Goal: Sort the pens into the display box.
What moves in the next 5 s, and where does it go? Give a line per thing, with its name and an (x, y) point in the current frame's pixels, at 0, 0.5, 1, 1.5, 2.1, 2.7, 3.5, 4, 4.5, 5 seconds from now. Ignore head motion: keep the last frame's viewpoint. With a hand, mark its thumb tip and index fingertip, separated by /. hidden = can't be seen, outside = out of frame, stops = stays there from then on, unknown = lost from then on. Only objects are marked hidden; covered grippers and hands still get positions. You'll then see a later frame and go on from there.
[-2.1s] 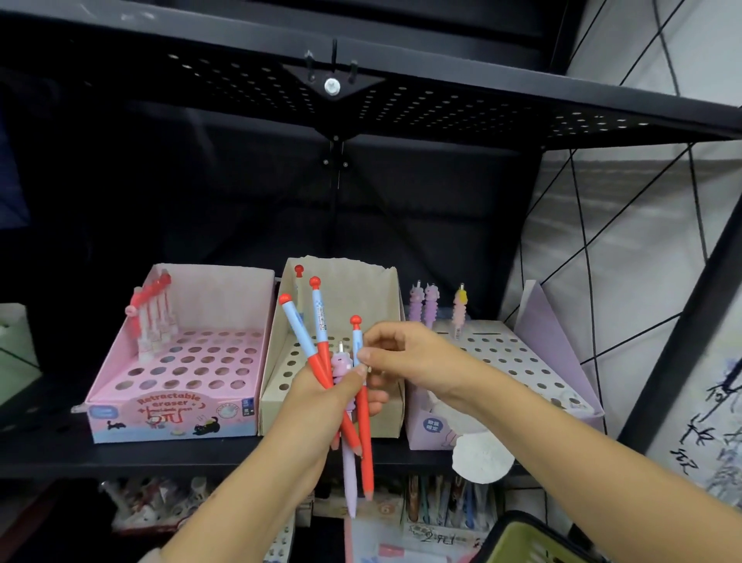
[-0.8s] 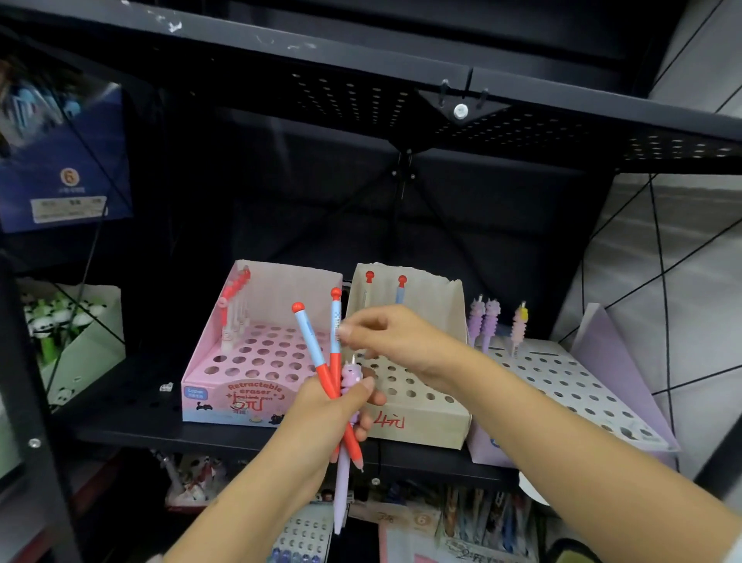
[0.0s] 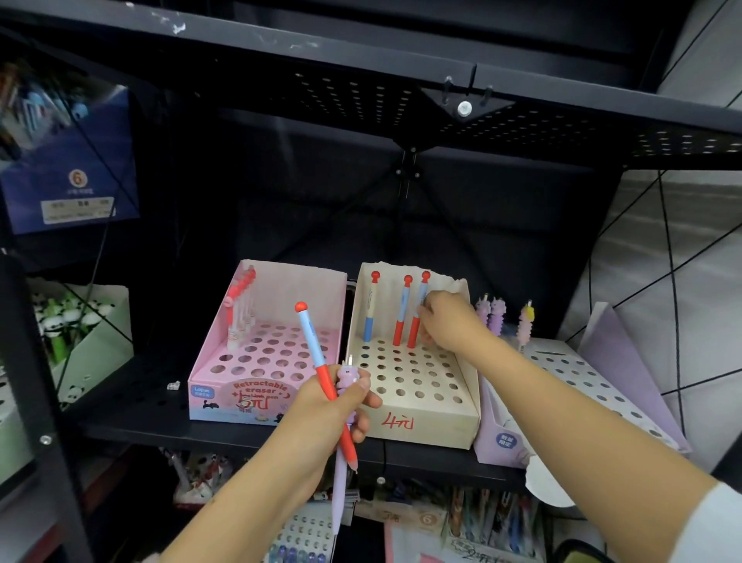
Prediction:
red and blue pen: (326, 380) (335, 376) (420, 298) (402, 318) stops
purple unicorn pen: (342, 448) (348, 458) (341, 443) (356, 425) (508, 300) (516, 318) (510, 324) stops
left hand: (367, 375)/(371, 378) (369, 378)/(375, 386) (352, 374)/(365, 373) (365, 358)/(369, 352) (442, 345)/(449, 314) (447, 373)/(461, 351) (563, 481)/(596, 475) outside outside outside
right hand: (422, 305)/(424, 317) (311, 358)/(332, 372) (412, 289)/(416, 298) (397, 314)/(408, 336) (505, 287)/(505, 289) (513, 313)/(519, 321) (584, 427)/(586, 453) outside outside outside

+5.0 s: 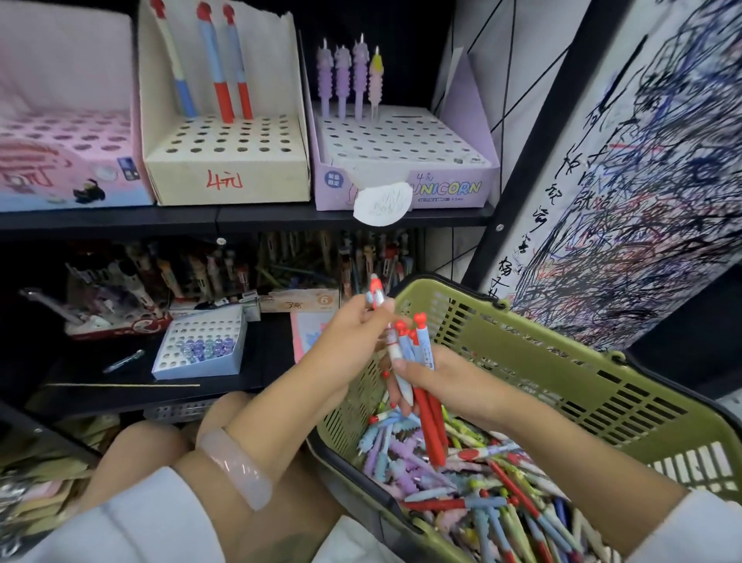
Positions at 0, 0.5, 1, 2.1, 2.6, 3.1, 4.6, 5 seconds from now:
red and blue pen: (431, 383) (358, 268) (212, 215) outside (238, 60) (205, 38) (205, 38) hidden
red and blue pen: hidden hidden (224, 253) (172, 177) (166, 176) (163, 157) (200, 59) (200, 59)
red and blue pen: hidden hidden (176, 225) (118, 138) (115, 137) (106, 135) (240, 16) (232, 50)
red and blue pen: hidden hidden hidden (141, 173) (139, 174) (131, 166) (118, 166) (123, 171)
white eraser pen with red top: (391, 339) (283, 304) (173, 305) (123, 197) (116, 199) (106, 194) (95, 201) (98, 206)
left hand: (390, 296)/(397, 303) (286, 242)/(306, 240) (216, 208)/(243, 229) (149, 126)/(165, 134) (146, 131)/(162, 138) (133, 118)/(155, 123) (106, 110)/(140, 115) (122, 128)/(141, 116)
right hand: (388, 358)/(392, 391) (326, 228)/(292, 241) (163, 164)/(129, 157) outside (240, 56)/(249, 65) (125, 90)/(138, 122) outside/(249, 13) (236, 46)/(244, 67)

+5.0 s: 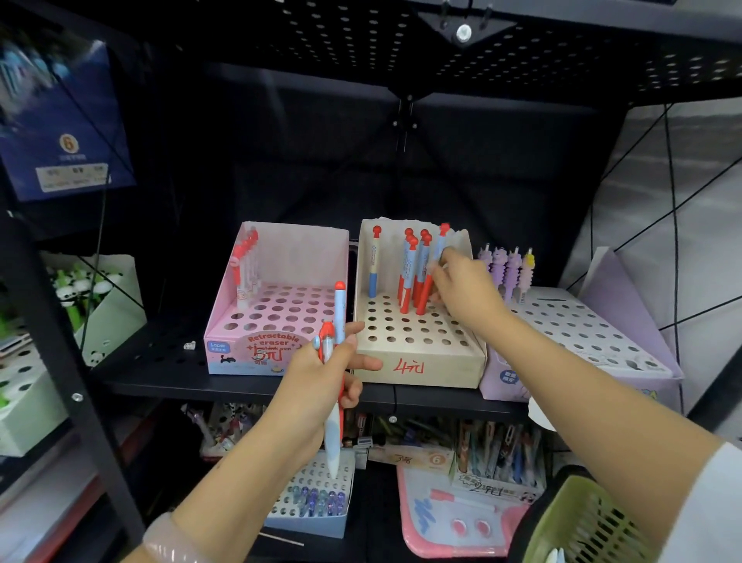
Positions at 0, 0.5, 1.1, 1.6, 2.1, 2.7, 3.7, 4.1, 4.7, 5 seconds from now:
red and blue pen: (340, 360) (350, 358) (415, 276) (409, 279) stops
white eraser pen with red top: (330, 400) (338, 404) (310, 396) (287, 383) (289, 234) (268, 259) hidden hidden hidden hidden
left hand: (353, 332)/(368, 323) (362, 335)/(373, 336) (315, 344)/(336, 355) (313, 329)/(300, 301) (187, 298)/(198, 279) (214, 315)/(224, 293) outside outside outside outside
right hand: (429, 260)/(432, 273) (344, 317)/(349, 338) (411, 261)/(414, 263) (293, 310)/(291, 325) (293, 198)/(302, 209) (271, 260)/(278, 254) outside outside (619, 543)/outside (608, 535)/outside

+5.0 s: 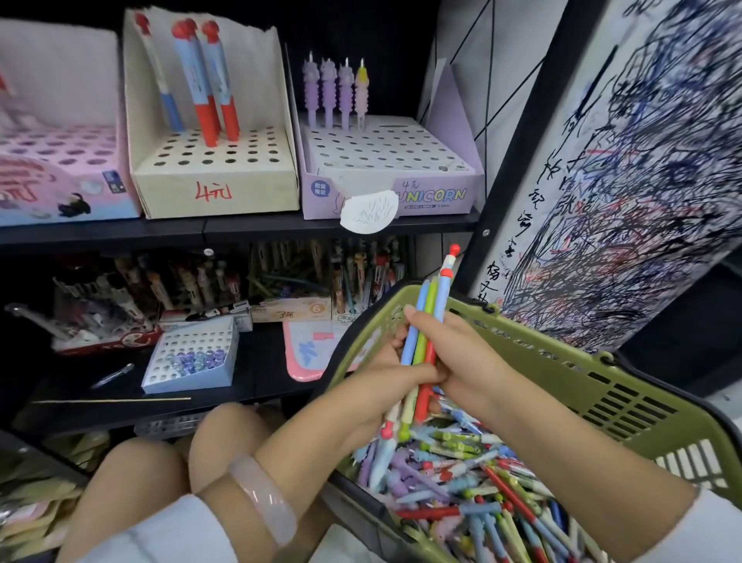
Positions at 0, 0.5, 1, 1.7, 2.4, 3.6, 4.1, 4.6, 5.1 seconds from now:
blue and white pen with red top: (435, 302) (400, 257) (338, 123) outside (164, 34) (172, 55) (170, 64) stops
green pen: hidden hidden (271, 258) outside outside outside outside outside (209, 26)
red and blue pen: (432, 346) (396, 309) (293, 265) (65, 150) (64, 146) (52, 149) (45, 138) (70, 140) (90, 137)
white eraser pen with red top: (388, 435) (347, 403) (262, 352) (94, 252) (92, 248) (81, 255) (76, 251) (105, 252) (118, 245)
green pen: (419, 358) (381, 316) (274, 279) hidden hidden (45, 171) hidden hidden hidden
blue and white pen with pink top: (406, 360) (361, 329) (260, 290) (50, 183) (50, 179) (39, 186) (33, 177) (57, 177) (78, 174)
left hand: (446, 369)/(439, 342) (406, 326)/(398, 327) (301, 280)/(294, 288) (93, 153)/(101, 171) (89, 150)/(99, 167) (81, 155)/(93, 168) (76, 145)/(86, 156) (92, 141)/(108, 159) (114, 139)/(128, 155)
right hand: (401, 305)/(402, 323) (419, 227)/(391, 243) (361, 85)/(345, 100) outside (157, 3)/outside outside outside outside (239, 18)/(258, 22)

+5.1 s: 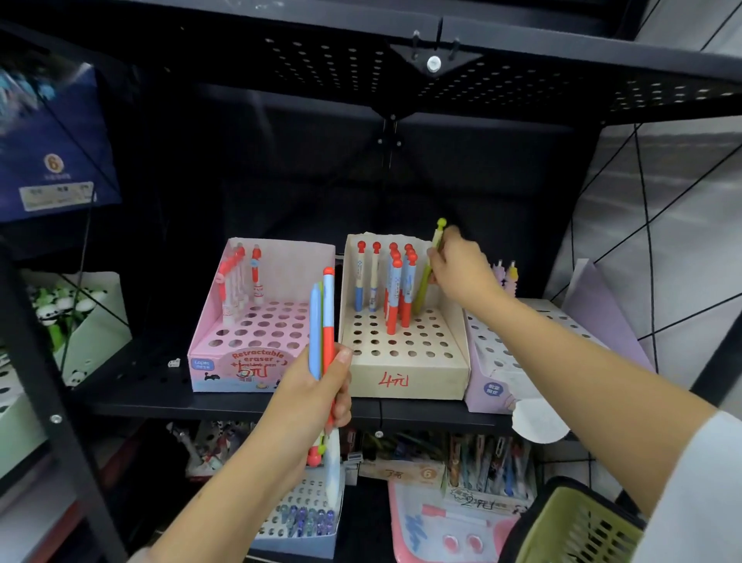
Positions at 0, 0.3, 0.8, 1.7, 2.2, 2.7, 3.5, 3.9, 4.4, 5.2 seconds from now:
red and blue pen: (328, 342) (327, 345) (334, 342) (410, 297) stops
white eraser pen with red top: (333, 441) (330, 443) (337, 444) (324, 426) (345, 394) (334, 326) (255, 275) stops
green pen: hidden (317, 371) (317, 369) (315, 365) (316, 357) (302, 357) (159, 370) (185, 362) (224, 340) (395, 279)
blue and white pen with pink top: (315, 374) (313, 375) (320, 376) (305, 377) (305, 369) (287, 371) (141, 384) (154, 382) (194, 362) (340, 346)
left hand: (347, 348)/(352, 359) (345, 350)/(348, 363) (353, 347)/(352, 364) (332, 348)/(344, 351) (326, 335)/(343, 327) (323, 338)/(335, 347) (156, 348)/(177, 360) (179, 355)/(201, 350) (216, 326)/(233, 317) (362, 314)/(382, 325)
right hand: (431, 244)/(441, 243) (434, 280)/(431, 286) (322, 304)/(331, 325) (411, 278)/(421, 285) (334, 361)/(333, 370) (336, 294)/(318, 292) (256, 250)/(258, 247) (264, 285)/(264, 295) (253, 303)/(225, 292) (392, 276)/(388, 272)

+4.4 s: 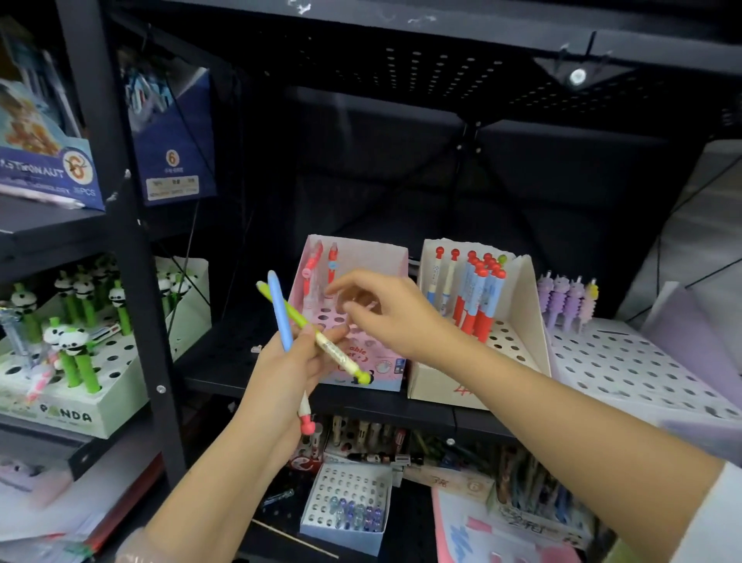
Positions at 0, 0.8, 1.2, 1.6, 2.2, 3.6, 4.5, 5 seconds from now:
green pen: (314, 333) (488, 290) (529, 274) (512, 280) (494, 293) stops
blue and white pen with pink top: (290, 352) (411, 349) (408, 362) (414, 364) (411, 338) (427, 280) (418, 297) (418, 297)
left hand: (312, 320)/(324, 312) (452, 322)/(470, 334) (435, 344)/(447, 355) (427, 333)/(456, 345) (410, 327)/(419, 335) (406, 401)/(411, 351) (555, 494)/(567, 463) outside
right hand: (346, 300)/(321, 288) (489, 286)/(485, 282) (536, 257)/(542, 261) (513, 267)/(520, 272) (495, 294)/(481, 265) (443, 254)/(452, 267) (566, 383)/(545, 385) outside

